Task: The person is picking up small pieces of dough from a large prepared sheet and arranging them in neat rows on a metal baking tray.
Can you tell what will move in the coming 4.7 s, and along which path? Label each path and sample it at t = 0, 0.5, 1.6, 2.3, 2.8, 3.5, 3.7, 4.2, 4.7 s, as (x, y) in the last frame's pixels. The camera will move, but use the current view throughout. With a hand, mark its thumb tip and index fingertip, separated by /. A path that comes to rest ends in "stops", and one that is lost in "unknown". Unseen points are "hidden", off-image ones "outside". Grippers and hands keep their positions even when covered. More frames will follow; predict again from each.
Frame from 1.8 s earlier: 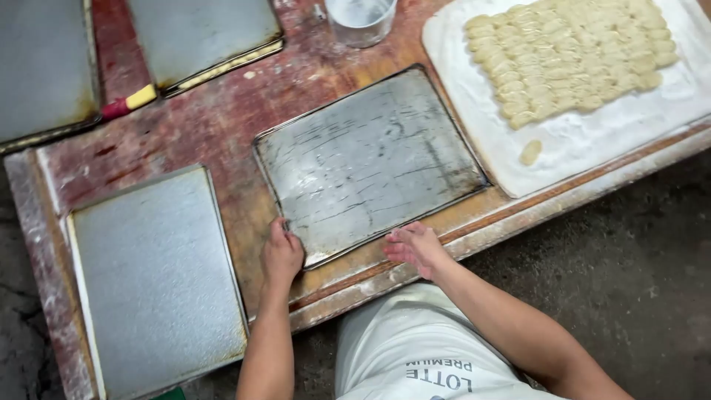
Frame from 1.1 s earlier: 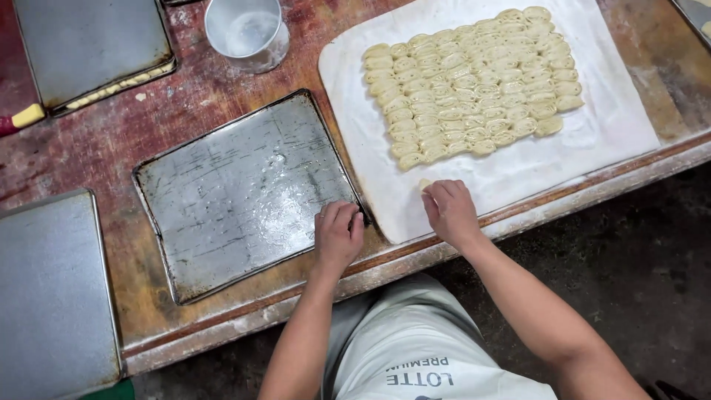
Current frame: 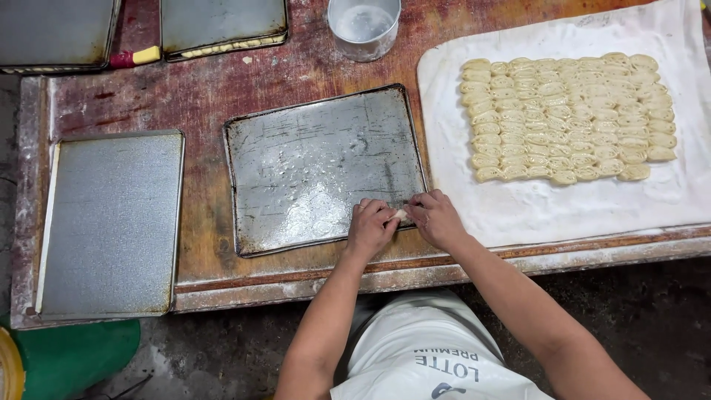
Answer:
small dough piece: (488, 173) (488, 173) (418, 196) (393, 203) (396, 203) stops
small dough piece: hidden hidden (485, 166) (485, 166) (485, 166) (403, 180) (395, 185) stops
left hand: (397, 221)/(394, 215) (413, 242)/(397, 215) (421, 201)/(417, 193) (396, 211)/(391, 191) (426, 202)/(416, 183) (404, 184)/(400, 173) (386, 185)/(383, 177) (408, 208)/(394, 180) (447, 183)/(440, 168)
right hand: (410, 218)/(407, 211) (409, 245)/(405, 212) (428, 197)/(425, 190) (401, 219)/(397, 193) (452, 201)/(451, 175) (415, 179)/(412, 173) (405, 179)/(404, 176) (406, 213)/(397, 183) (474, 180)/(475, 163)

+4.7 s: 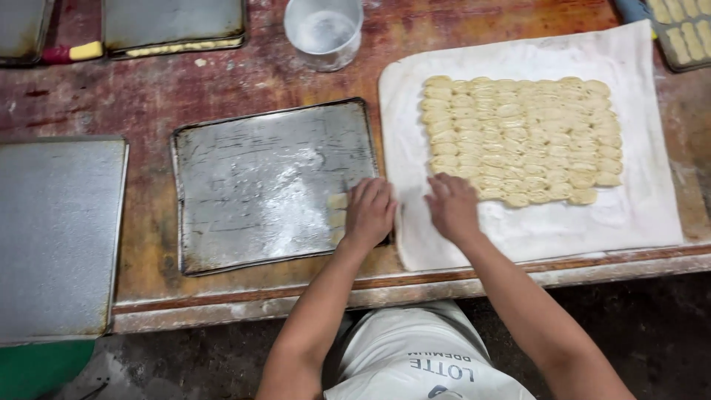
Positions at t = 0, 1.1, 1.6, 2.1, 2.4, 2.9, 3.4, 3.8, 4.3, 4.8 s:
small dough piece: (447, 187) (352, 182) stops
small dough piece: hidden hidden hidden (468, 199) (472, 205) (348, 168) stops
small dough piece: hidden hidden hidden hidden hidden hidden hidden hidden (490, 195) (395, 180)
left hand: (397, 200)/(391, 184) (342, 190)/(343, 179) (357, 211)/(345, 184) (447, 216)/(448, 205) (468, 213)/(462, 212) (346, 174)/(340, 161) (338, 175)/(337, 160) (352, 189)/(340, 165) (488, 209)/(488, 198) (400, 184)/(395, 176)
right hand: (427, 196)/(428, 179) (357, 185)/(354, 175) (352, 216)/(354, 190) (475, 208)/(474, 195) (476, 214)/(477, 210) (358, 172)/(356, 156) (352, 175)/(351, 165) (351, 197)/(349, 165) (494, 207)/(493, 201) (410, 184)/(408, 174)

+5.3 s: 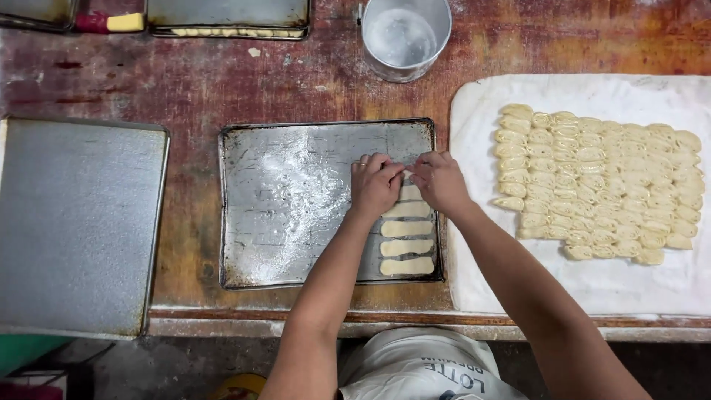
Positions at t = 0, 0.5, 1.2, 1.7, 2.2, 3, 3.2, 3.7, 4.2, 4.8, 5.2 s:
small dough piece: hidden hidden (574, 247) (515, 227) (407, 155) stops
small dough piece: hidden hidden hidden hidden hidden hidden hidden (598, 248) (476, 198) (405, 136) (404, 138)
left hand: (399, 175)/(402, 169) (417, 201)/(401, 168) (576, 263)/(581, 250) (519, 240)/(512, 224) (399, 159)/(400, 145) (418, 183)/(401, 152) (434, 184)/(416, 151) (602, 257)/(597, 249) (479, 203)/(469, 194) (400, 138)/(401, 131) (417, 160)/(404, 130)
right hand: (415, 177)/(413, 171) (411, 203)/(412, 167) (571, 259)/(572, 247) (524, 237)/(524, 222) (414, 157)/(414, 146) (410, 190)/(412, 152) (446, 211)/(457, 169) (596, 261)/(594, 251) (490, 209)/(488, 193) (412, 141)/(413, 134) (410, 170)/(409, 134)

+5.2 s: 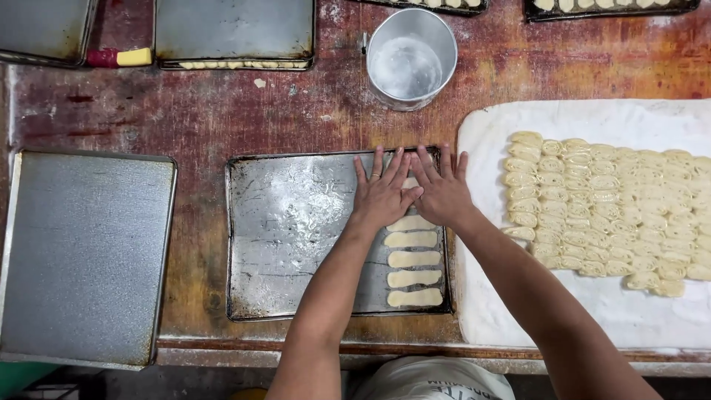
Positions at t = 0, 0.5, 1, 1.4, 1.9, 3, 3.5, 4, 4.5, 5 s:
small dough piece: hidden hidden (545, 250) (505, 284) (360, 289) (355, 303) stops
small dough piece: hidden hidden hidden hidden hidden (543, 250) (522, 254) (358, 275) (356, 284) (355, 282)
left hand: (422, 189)/(408, 156) (456, 221)/(450, 203) (540, 272)/(546, 261) (505, 292)/(504, 287) (348, 294)/(348, 287) (461, 296)/(460, 284) (515, 267)/(516, 264) (347, 281)/(347, 272) (352, 304)/(353, 275) (397, 315)/(380, 277)
right hand: (415, 197)/(414, 160) (482, 266)/(479, 249) (551, 268)/(552, 261) (519, 288)/(518, 280) (368, 291)/(370, 280) (506, 280)/(509, 266) (532, 267)/(533, 263) (368, 271)/(367, 266) (351, 307)/(361, 277) (391, 324)/(398, 281)

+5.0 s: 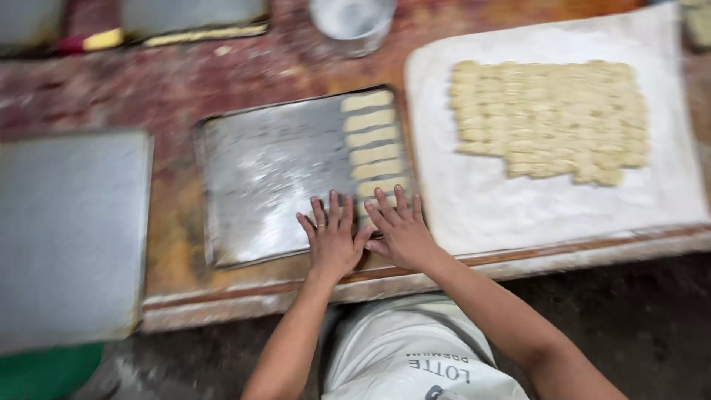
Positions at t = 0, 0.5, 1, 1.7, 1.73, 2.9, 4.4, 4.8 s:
small dough piece: hidden (514, 168) (375, 187) (326, 202) stops
small dough piece: hidden hidden hidden hidden hidden (531, 174) (324, 190) (327, 187)
left hand: (369, 228)/(349, 199) (511, 177)/(511, 170) (374, 193)/(365, 176) (320, 205)/(322, 188) (325, 211)/(323, 190) (531, 184)/(527, 181) (331, 213)/(319, 187) (444, 188)/(439, 174)
right hand: (368, 246)/(368, 204) (517, 180)/(516, 173) (388, 191)/(384, 178) (332, 211)/(330, 196) (334, 216)/(329, 196) (540, 188)/(541, 185) (333, 220)/(333, 186) (461, 192)/(459, 176)

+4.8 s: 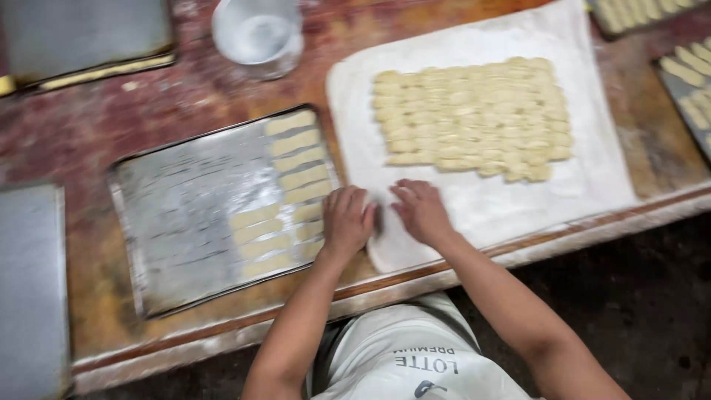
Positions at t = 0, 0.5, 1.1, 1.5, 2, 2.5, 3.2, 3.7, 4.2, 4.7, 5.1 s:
small dough piece: hidden (485, 173) (271, 195) (256, 201) (248, 205) (250, 199) stops
small dough piece: hidden hidden hidden hidden hidden (454, 166) (477, 197) (253, 182) (245, 182) (234, 183) (240, 180)
left hand: (373, 205)/(366, 191) (488, 186)/(482, 181) (266, 200)/(263, 190) (244, 206)/(246, 199) (249, 223)/(238, 200) (405, 191)/(398, 173) (476, 204)/(474, 198) (248, 185)/(245, 177) (239, 188)/(239, 181) (241, 203)/(232, 180) (328, 187)/(320, 177)
right hand: (394, 205)/(390, 189) (494, 184)/(494, 180) (276, 197)/(274, 185) (265, 204)/(264, 198) (262, 230)/(256, 196) (423, 200)/(420, 197) (487, 200)/(483, 194) (261, 180)/(259, 174) (260, 188)/(256, 179) (251, 207)/(248, 176) (352, 206)/(354, 170)

